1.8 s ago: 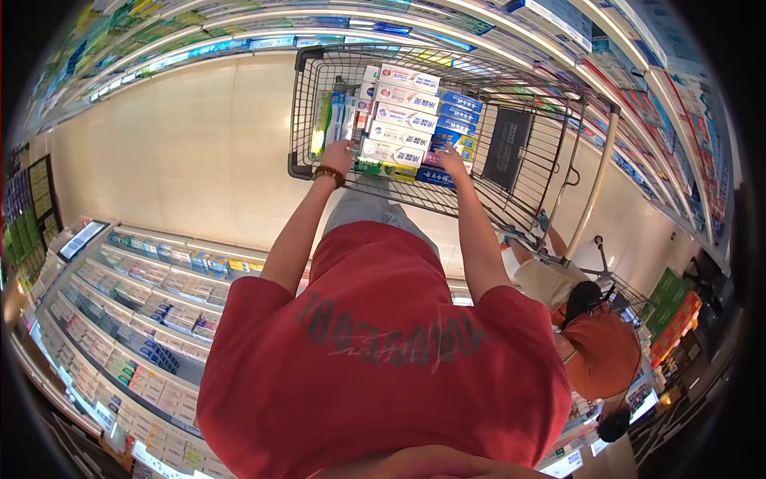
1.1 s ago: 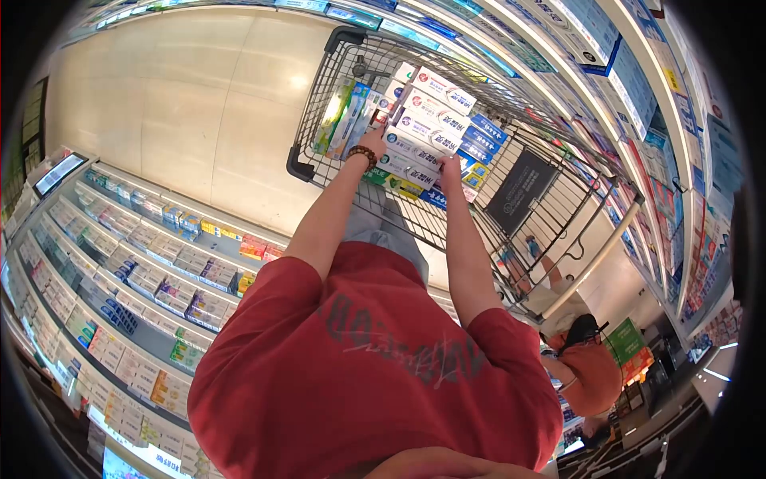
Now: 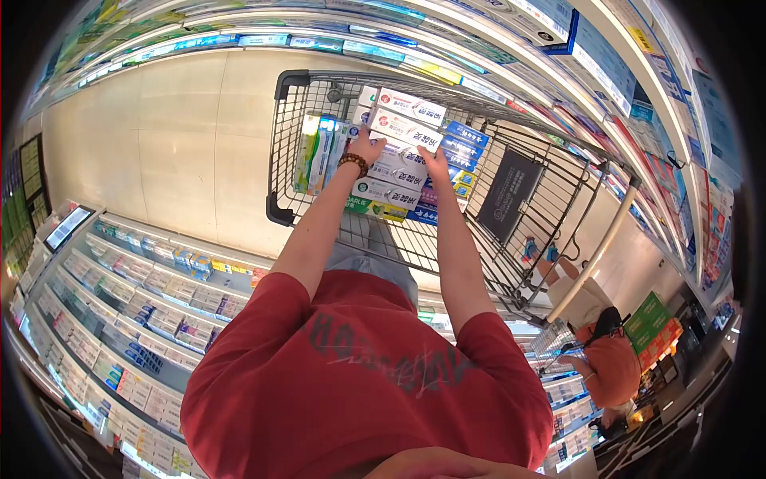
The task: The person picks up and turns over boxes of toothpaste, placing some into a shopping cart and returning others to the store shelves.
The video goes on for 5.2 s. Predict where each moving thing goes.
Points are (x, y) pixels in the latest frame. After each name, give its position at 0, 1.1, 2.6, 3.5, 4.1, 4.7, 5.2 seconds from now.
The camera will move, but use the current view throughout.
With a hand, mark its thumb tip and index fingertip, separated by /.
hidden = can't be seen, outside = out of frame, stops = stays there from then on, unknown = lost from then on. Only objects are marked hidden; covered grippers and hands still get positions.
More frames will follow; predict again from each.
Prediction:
wire shopping cart: (440, 177) (440, 177) (440, 177) (440, 177) (440, 177) (453, 180) (457, 185)
left hand: (383, 139)/(364, 126) (394, 110)/(372, 93) (364, 127)/(359, 147) (355, 139)/(350, 162) (357, 155)/(346, 153) (333, 234)/(321, 215) (337, 234)/(321, 213)
right hand: (420, 147)/(425, 143) (432, 120)/(437, 118) (445, 147)/(428, 154) (442, 168)/(420, 164) (444, 176)/(442, 177) (605, 174)/(604, 177) unknown

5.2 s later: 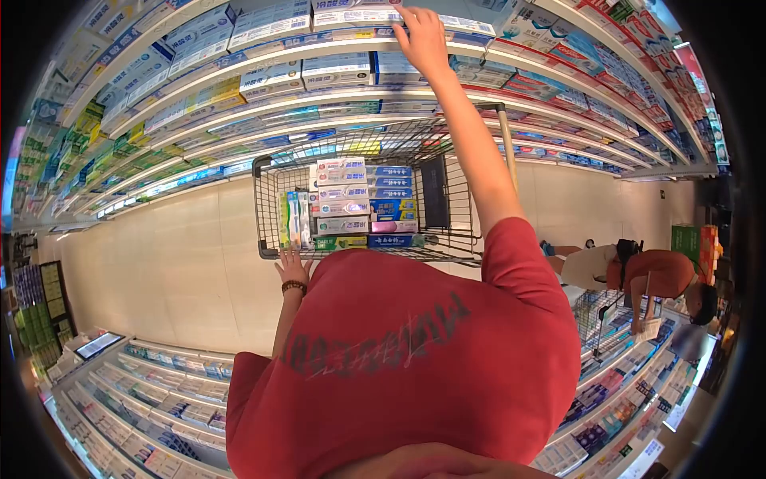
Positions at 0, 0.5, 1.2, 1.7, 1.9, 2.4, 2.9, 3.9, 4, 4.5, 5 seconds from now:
wire shopping cart: (381, 198) (368, 198) (373, 192) (373, 192) (373, 192) (379, 198) (376, 202) (380, 196) (386, 197) (416, 199) (435, 194)
white toothpaste box with red logo: (357, 14) (348, 1) (359, 206) (343, 206) (337, 217) (345, 168) (347, 171) (349, 163) stops
left hand: (311, 261)/(296, 251) (311, 259)/(296, 247) (333, 219)/(328, 207) (330, 219)/(320, 207) (325, 215)/(315, 202) (307, 251)/(298, 244) (305, 249)/(301, 243) (267, 241)/(260, 234) (270, 245)/(261, 235) (288, 247)/(278, 233) (313, 238)/(311, 229)
right hand: (399, 24)/(399, 7) (381, 3)/outside (349, 218)/(351, 211) (362, 205)/(371, 168) (350, 220)/(334, 195) (345, 165)/(339, 147) (346, 176)/(342, 157) (513, 195)/(522, 201) (516, 197)/(524, 204) (536, 206)/(542, 204) (560, 232)/(574, 234)

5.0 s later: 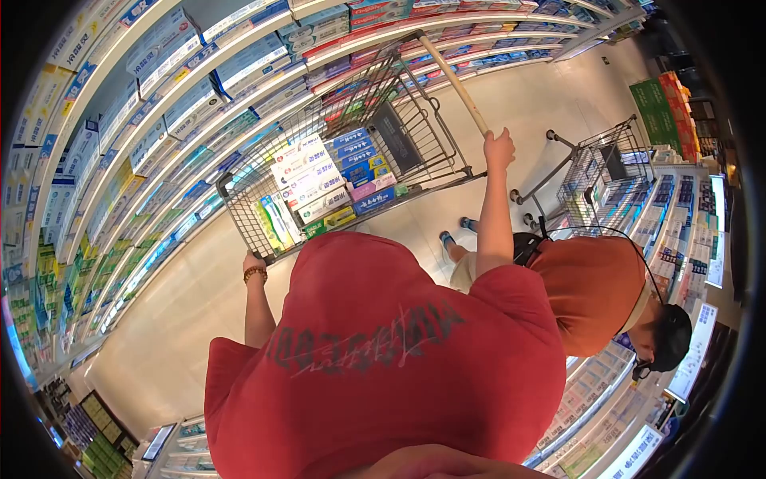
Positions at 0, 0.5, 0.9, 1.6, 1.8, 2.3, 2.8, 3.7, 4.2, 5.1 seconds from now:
wire shopping cart: (341, 162) (359, 157) (381, 133) (419, 112) (429, 108) (452, 96) (464, 87) (489, 71) (489, 75) (534, 73)
left hand: (255, 259)/(251, 251) (281, 243)/(271, 239) (299, 226)/(285, 215) (336, 198)/(318, 185) (349, 190)/(331, 176) (377, 169)/(360, 156) (399, 147)/(383, 137) (419, 69)/(405, 59) (403, 130)/(385, 128) (479, 108)/(466, 108)
right hand: (489, 135)/(507, 130) (488, 142)/(513, 128) (514, 122)/(524, 122) (539, 110)/(544, 112) (545, 109)/(549, 110) (554, 104)/(556, 110) (560, 94)/(567, 101) (570, 80)/(570, 96) (577, 82)/(579, 95) (599, 89)/(599, 92)

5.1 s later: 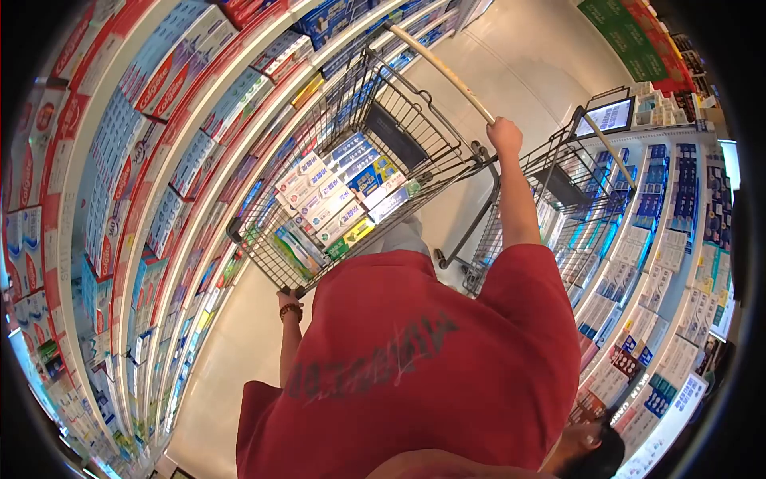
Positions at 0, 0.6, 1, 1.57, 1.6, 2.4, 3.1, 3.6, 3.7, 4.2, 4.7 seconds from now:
wire shopping cart: (357, 174) (387, 135) (408, 115) (437, 84) (438, 82) (471, 50) (485, 39) (499, 24) stops
blue Yunnan Baiyao toothpaste box: (394, 201) (394, 201) (394, 201) (394, 201) (394, 201) (394, 201) (394, 201) (394, 201) (394, 201) (509, 54) (511, 53)
left hand: (292, 290)/(283, 292) (324, 239)/(311, 246) (359, 199)/(330, 211) (409, 155)/(385, 169) (410, 153)/(387, 167) (460, 95)/(443, 104) (495, 84)/(482, 93) (549, 108)/(540, 119) (549, 107)/(541, 117) (561, 105)/(555, 114) (565, 107)/(561, 115)
right hand: (491, 125)/(496, 127) (522, 83)/(525, 86) (535, 69)/(539, 74) (557, 45)/(560, 49) (558, 44)/(561, 48) (571, 23)/(573, 27) (572, 19)/(575, 21) (576, 12)/(573, 8) (559, 11)/(556, 8) (518, 53)/(507, 50) (520, 51)/(509, 47)

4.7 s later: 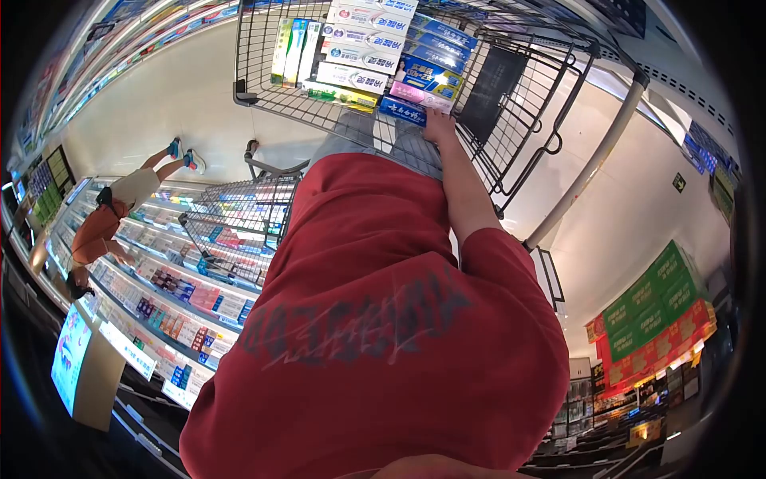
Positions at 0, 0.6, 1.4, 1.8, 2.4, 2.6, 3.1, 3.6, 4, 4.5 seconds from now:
blue Yunnan Baiyao toothpaste box: (413, 114) (416, 117) (350, 179) (323, 191) (279, 205) (271, 198) (296, 206) (287, 216) stops
left hand: (298, 219)/(294, 215) (275, 213)/(275, 211) (246, 154)/(284, 119) (187, 227)/(221, 136) (147, 197)/(203, 153) (142, 173)/(218, 163) (169, 163)/(249, 192) (153, 185)/(229, 216) (158, 182)/(227, 214) (159, 179)/(224, 214)
right hand: (428, 126)/(430, 108) (429, 127)/(436, 112) (490, 199)/(438, 162) (509, 237)/(503, 162) (466, 234)/(429, 175) (438, 229)/(390, 184) (463, 206)/(418, 193) (470, 208)/(414, 196) (457, 200)/(411, 186) (444, 204)/(398, 190)

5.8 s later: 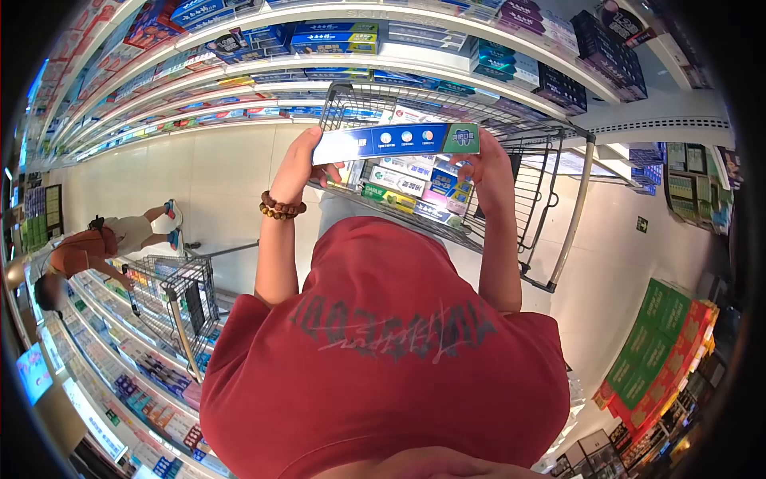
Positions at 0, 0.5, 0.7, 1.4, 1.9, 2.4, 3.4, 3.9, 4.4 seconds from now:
blue Yunnan Baiyao toothpaste box: (396, 141) (287, 53) (279, 35) (299, 24) outside outside outside outside outside
left hand: (313, 126)/(338, 146) (236, 60)/(247, 48) (230, 48)/(240, 26) (252, 38)/(250, 16) (257, 10)/outside (263, 1)/outside outside unknown
right hand: (484, 131)/(463, 126) (339, 55)/(357, 28) (330, 46)/(352, 15) (350, 29)/(372, 4) (353, 2)/outside outside outside unknown

